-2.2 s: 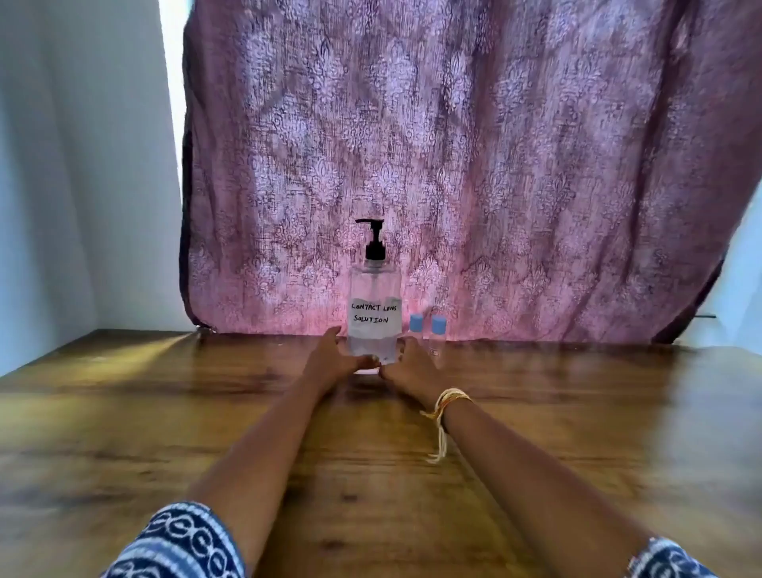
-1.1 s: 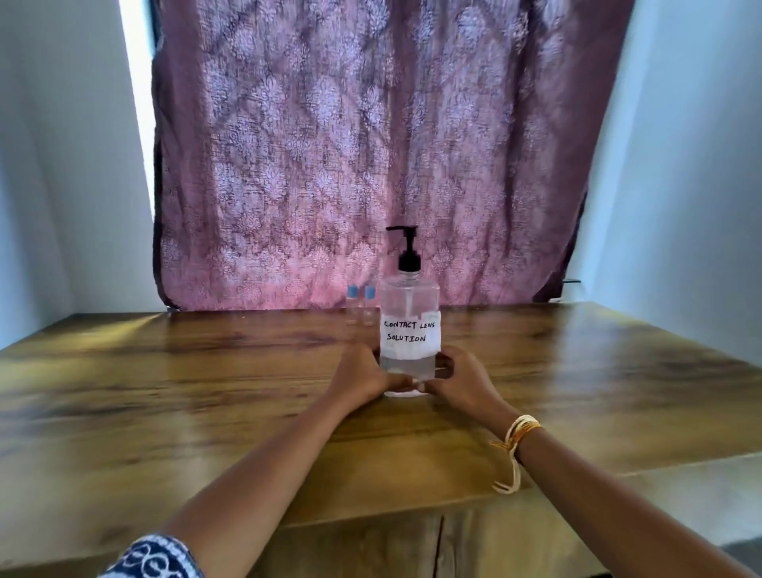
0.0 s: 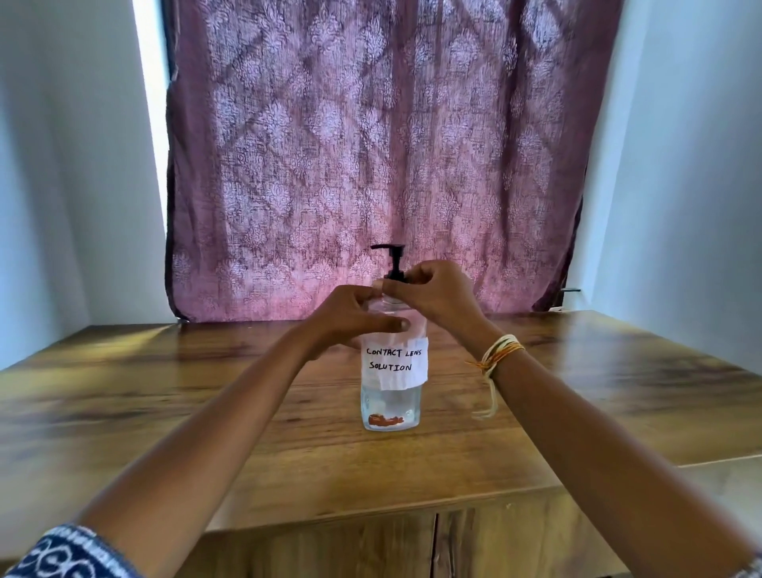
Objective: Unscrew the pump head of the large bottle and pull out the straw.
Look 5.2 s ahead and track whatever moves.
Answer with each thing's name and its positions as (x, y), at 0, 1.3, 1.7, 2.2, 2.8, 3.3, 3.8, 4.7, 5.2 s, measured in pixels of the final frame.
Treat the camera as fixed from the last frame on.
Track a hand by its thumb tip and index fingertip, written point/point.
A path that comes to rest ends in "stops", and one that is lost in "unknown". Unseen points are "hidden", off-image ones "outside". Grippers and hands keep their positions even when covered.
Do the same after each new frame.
black pump head with straw: (395, 274) (392, 276) (389, 280) (390, 275) (390, 274) (388, 276) (389, 272) (410, 211) (431, 112)
right hand: (378, 282)/(404, 296) (383, 291)/(386, 262) (385, 300)/(390, 263) (380, 295)/(388, 263) (380, 290)/(388, 264) (378, 292)/(379, 266) (379, 290)/(384, 264) (401, 217)/(400, 211) (425, 112)/(425, 111)

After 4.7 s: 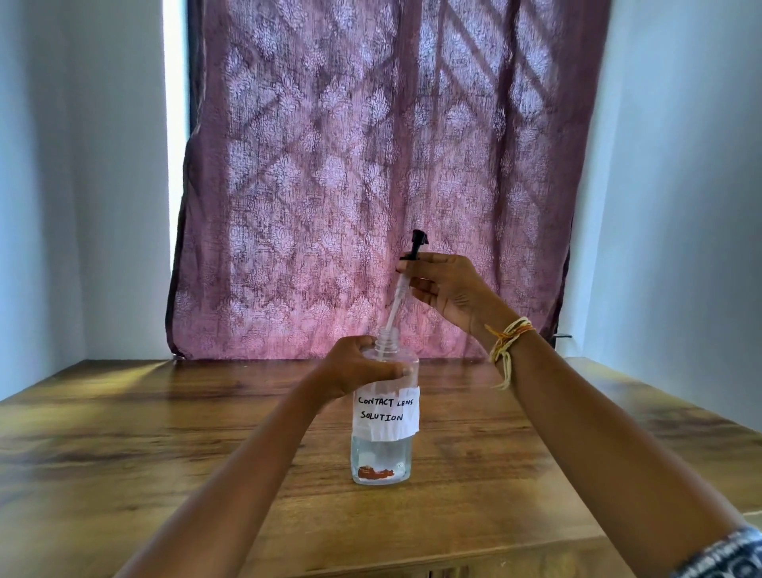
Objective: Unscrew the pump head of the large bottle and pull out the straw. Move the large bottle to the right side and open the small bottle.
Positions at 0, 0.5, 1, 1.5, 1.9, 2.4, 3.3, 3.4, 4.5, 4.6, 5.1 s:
large clear labeled bottle: (385, 412) (385, 409) (383, 407) (383, 404) (391, 401) (393, 401) (485, 382) (491, 383) (500, 383) stops
black pump head with straw: (410, 260) (431, 176) (472, 233) (512, 358) (496, 390) (481, 436) (546, 431) (546, 433) (558, 436) stops
left hand: (402, 373)/(396, 364) (405, 369)/(396, 353) (410, 366)/(390, 344) (380, 471)/(383, 408) (395, 458)/(392, 416) (392, 462)/(389, 422) (502, 427)/(482, 402) (507, 426)/(486, 401) (429, 440)/(419, 406) (409, 433)/(402, 404) (355, 387)/(350, 368)
right hand: (401, 266)/(401, 259) (425, 175)/(425, 174) (463, 228)/(468, 240) (509, 350)/(511, 353) (491, 391)/(504, 388) (476, 450)/(492, 425) (537, 446)/(546, 430) (538, 445)/(547, 430) (468, 471)/(464, 441) (451, 465)/(444, 436) (382, 404)/(387, 389)

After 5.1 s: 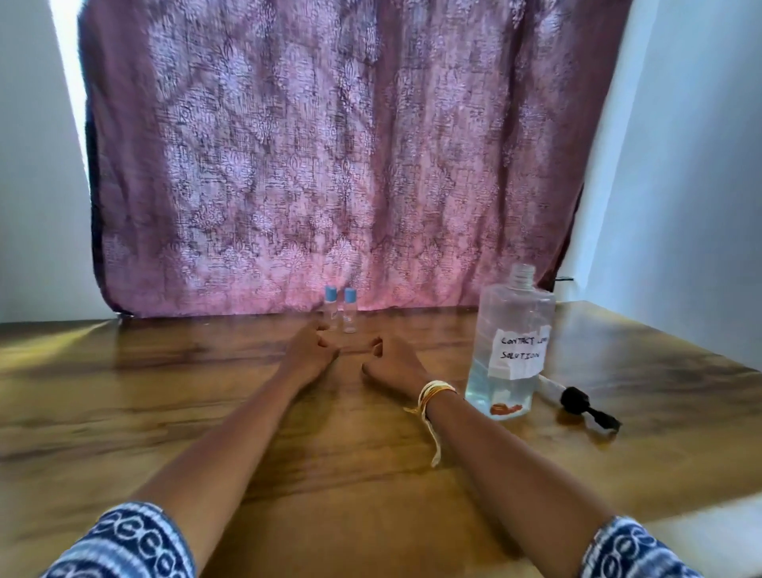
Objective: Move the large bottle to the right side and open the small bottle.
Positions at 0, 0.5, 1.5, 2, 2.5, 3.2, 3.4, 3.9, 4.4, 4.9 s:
small clear bottle: (331, 307) (328, 307) (332, 369) (325, 383) (325, 395) (324, 383) stops
small clear bottle: (350, 310) (348, 308) (390, 377) (386, 393) (384, 399) (391, 407) (394, 409) stops
small blue bottle cap: (350, 296) (348, 295) (392, 354) (385, 369) (386, 373) (391, 374) (396, 377) stops
left hand: (334, 349)/(327, 327) (337, 312)/(316, 305) (324, 385)/(329, 371) (315, 402)/(325, 382) (330, 380)/(323, 362) (393, 392)/(391, 388) (398, 396)/(396, 391) (400, 401)/(397, 389) (407, 403)/(392, 395) (408, 403)/(394, 395)
right hand: (366, 368)/(371, 350) (335, 326)/(351, 316) (376, 396)/(383, 388) (371, 421)/(387, 383) (383, 401)/(392, 375) (372, 382)/(393, 361) (375, 384)/(394, 367) (385, 384)/(388, 366) (393, 374)/(404, 344) (395, 375)/(395, 344)

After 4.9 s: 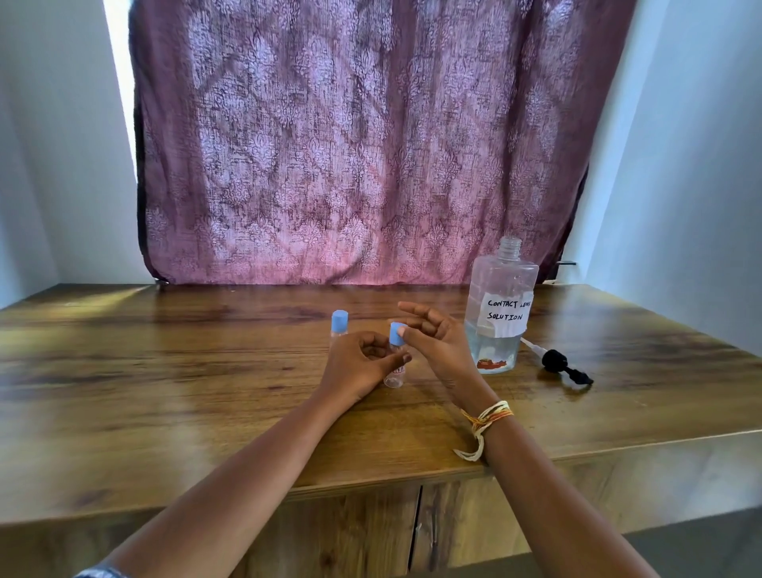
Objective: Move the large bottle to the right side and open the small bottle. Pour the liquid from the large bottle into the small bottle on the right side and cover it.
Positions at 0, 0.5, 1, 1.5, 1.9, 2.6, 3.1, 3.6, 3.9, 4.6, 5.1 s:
large clear labeled bottle: (499, 309) (499, 309) (499, 309) (499, 309) (499, 309) (499, 309) (499, 309) (499, 309) (499, 309) (497, 311) (482, 315)
right hand: (399, 331)/(400, 305) (393, 337)/(402, 296) (390, 338)/(400, 303) (396, 335)/(400, 308) (394, 334)/(401, 309) (403, 330)/(403, 315) (391, 341)/(397, 328) (422, 365)/(418, 353) (477, 326)/(476, 325) (497, 285)/(519, 266) (469, 295)/(489, 269)

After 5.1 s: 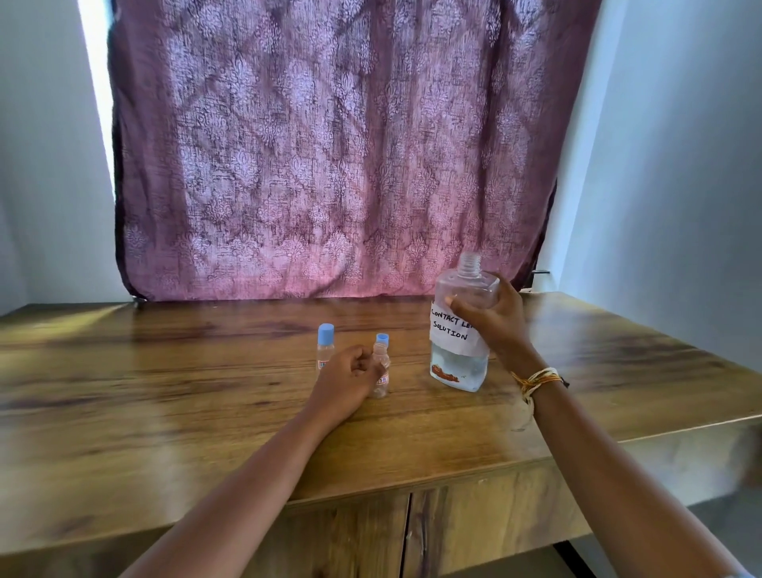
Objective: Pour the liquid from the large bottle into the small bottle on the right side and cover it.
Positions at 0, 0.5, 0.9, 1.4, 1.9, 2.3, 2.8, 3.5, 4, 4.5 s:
large clear labeled bottle: (463, 325) (429, 317) (429, 325) (431, 327) (433, 325) stops
right hand: (450, 306)/(468, 281) (407, 339)/(417, 290) (407, 343)/(409, 300) (405, 345)/(408, 309) (403, 340)/(407, 308) (401, 339)/(404, 308) (405, 338)/(405, 307) (406, 334)/(405, 305) stops

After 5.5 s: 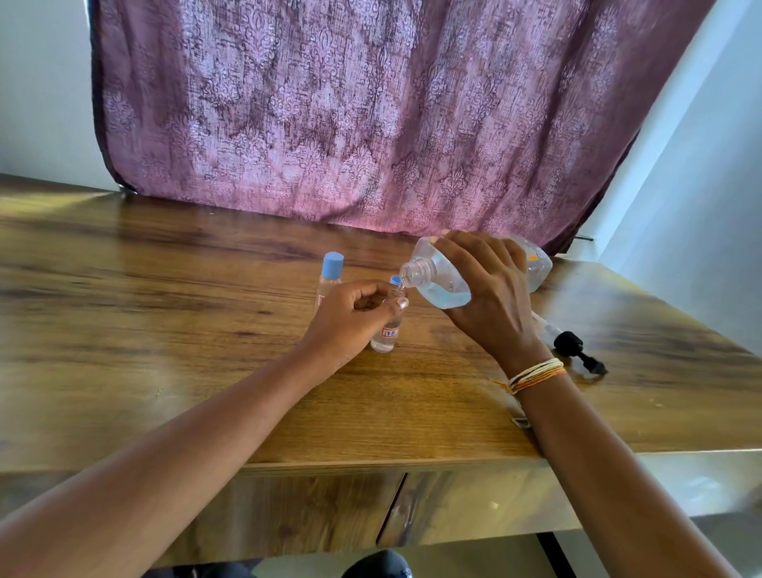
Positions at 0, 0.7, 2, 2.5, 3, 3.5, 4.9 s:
large clear labeled bottle: (469, 269) (466, 270) (471, 269) (478, 255) (475, 248) (482, 246) (482, 246)
left hand: (402, 302)/(406, 298) (409, 313)/(405, 304) (411, 321)/(401, 300) (413, 327)/(400, 302) (414, 341)/(399, 302) (416, 340)/(403, 300) (398, 308)/(406, 301)
right hand: (431, 277)/(440, 242) (431, 279)/(437, 243) (443, 264)/(476, 216) (471, 235)/(479, 208) (469, 228)/(468, 208) (447, 255)/(452, 253) (410, 284)/(418, 272)

